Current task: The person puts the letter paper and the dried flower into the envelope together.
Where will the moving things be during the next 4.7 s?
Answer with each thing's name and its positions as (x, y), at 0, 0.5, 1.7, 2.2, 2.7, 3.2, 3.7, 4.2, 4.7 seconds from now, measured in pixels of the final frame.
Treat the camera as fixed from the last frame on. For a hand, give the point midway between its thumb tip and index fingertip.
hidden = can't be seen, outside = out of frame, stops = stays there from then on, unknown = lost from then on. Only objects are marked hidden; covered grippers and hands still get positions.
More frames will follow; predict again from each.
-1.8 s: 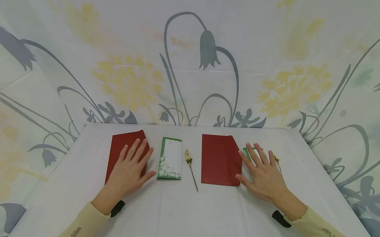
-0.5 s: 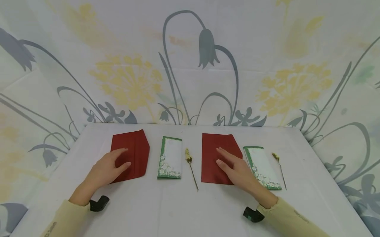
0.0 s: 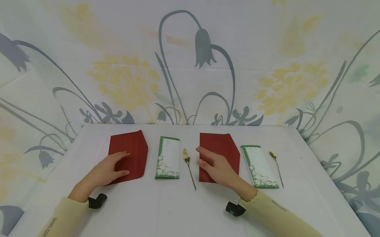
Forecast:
right hand: (199, 154) (175, 159) (138, 171) (138, 178) (140, 177) unknown

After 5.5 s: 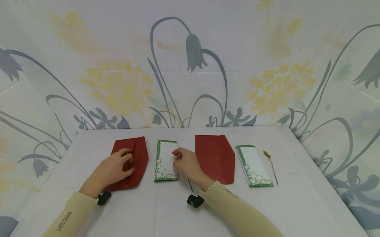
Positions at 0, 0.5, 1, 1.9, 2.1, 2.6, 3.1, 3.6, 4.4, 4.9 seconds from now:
folded white letter paper with green border: (167, 161) (167, 161) (166, 162) (164, 162) (164, 162) (165, 162) (164, 160) (157, 156) (145, 161) (144, 163)
right hand: (176, 157) (171, 161) (170, 160) (174, 158) (174, 157) (174, 156) (174, 156) (168, 152) (154, 157) (151, 159)

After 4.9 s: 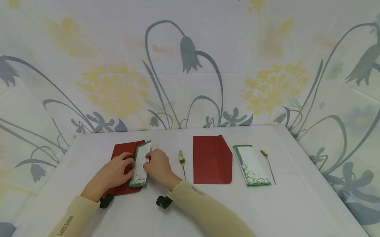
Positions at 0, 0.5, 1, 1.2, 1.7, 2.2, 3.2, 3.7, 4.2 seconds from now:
folded white letter paper with green border: (141, 165) (140, 165) (138, 167) (136, 167) (133, 167) stops
right hand: (149, 161) (148, 161) (145, 163) (144, 162) (140, 163) (141, 162) (139, 161) stops

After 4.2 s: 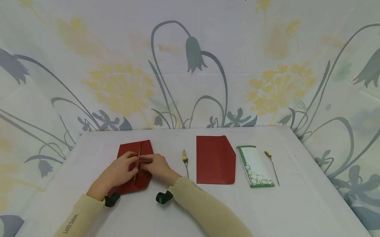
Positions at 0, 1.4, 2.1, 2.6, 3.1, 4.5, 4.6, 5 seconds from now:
dried yellow flower: (186, 167) (186, 167) (187, 167) (183, 169) (184, 168) (177, 165) (176, 165) (168, 162)
right hand: (142, 162) (177, 155) (189, 167) (188, 170) (190, 168) (179, 165) (178, 165) (169, 162)

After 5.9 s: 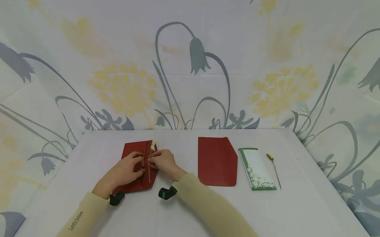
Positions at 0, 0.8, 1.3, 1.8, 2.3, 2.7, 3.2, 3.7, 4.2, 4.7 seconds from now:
dried yellow flower: (150, 159) (146, 159) (143, 162) (141, 162) (142, 162) (141, 162) (141, 162) (139, 167) (139, 175) hidden
right hand: (151, 158) (148, 158) (145, 161) (144, 162) (148, 155) stops

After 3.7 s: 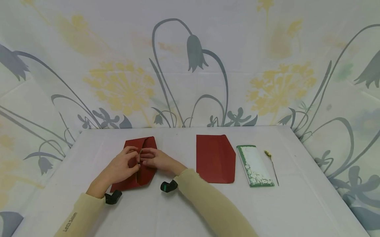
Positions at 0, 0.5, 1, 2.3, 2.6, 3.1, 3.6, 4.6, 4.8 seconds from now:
left hand: (141, 164) (142, 165) (143, 164) (148, 160) (147, 160) (147, 160) (151, 157) (192, 161) (201, 161)
right hand: (144, 156) (146, 154) (146, 155) (168, 151) (181, 147) (214, 148) (231, 154) (230, 175) (229, 176)

